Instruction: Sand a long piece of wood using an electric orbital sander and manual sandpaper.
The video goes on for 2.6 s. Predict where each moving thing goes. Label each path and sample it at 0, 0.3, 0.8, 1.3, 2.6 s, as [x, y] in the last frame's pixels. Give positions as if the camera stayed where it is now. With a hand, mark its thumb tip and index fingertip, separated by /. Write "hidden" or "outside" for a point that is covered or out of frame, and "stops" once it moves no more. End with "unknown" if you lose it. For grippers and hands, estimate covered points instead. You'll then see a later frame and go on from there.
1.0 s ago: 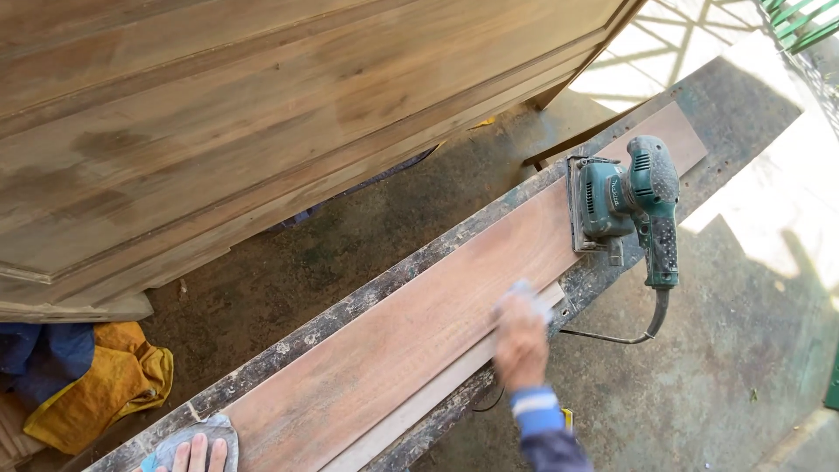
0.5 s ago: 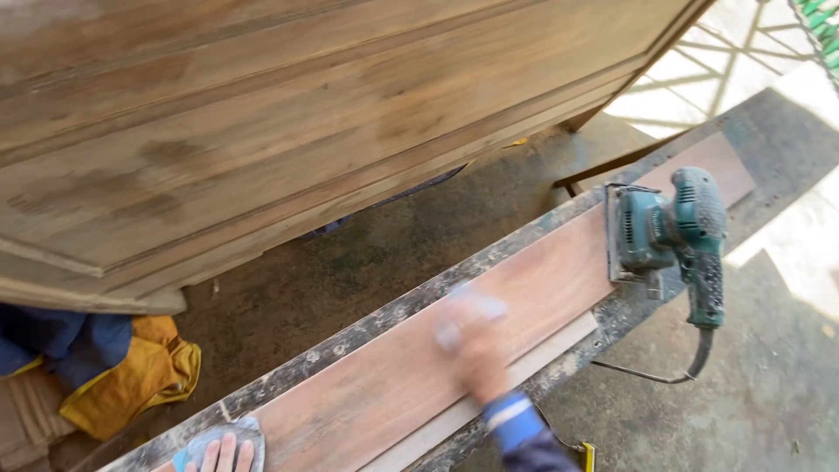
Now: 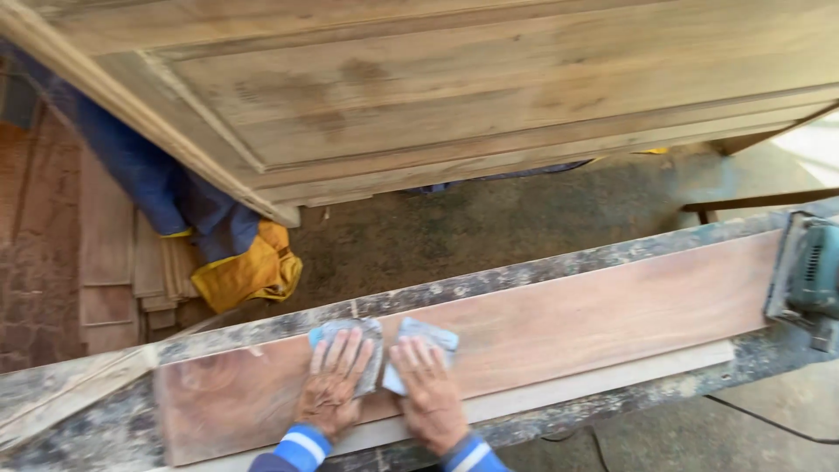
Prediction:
blue-grey sandpaper piece: [347, 351] [236, 382] [205, 388] [208, 384] [215, 377]
blue-grey sandpaper piece: [421, 351] [634, 337] [422, 319] [305, 426] [554, 353]
left hand: [354, 385]/[364, 341] [243, 417]/[262, 376] [222, 424]/[226, 376] [227, 422]/[229, 374] [239, 395]/[234, 366]
right hand: [419, 379]/[416, 337] [588, 322]/[599, 313] [396, 339]/[399, 326] [321, 446]/[290, 414] [505, 348]/[514, 330]

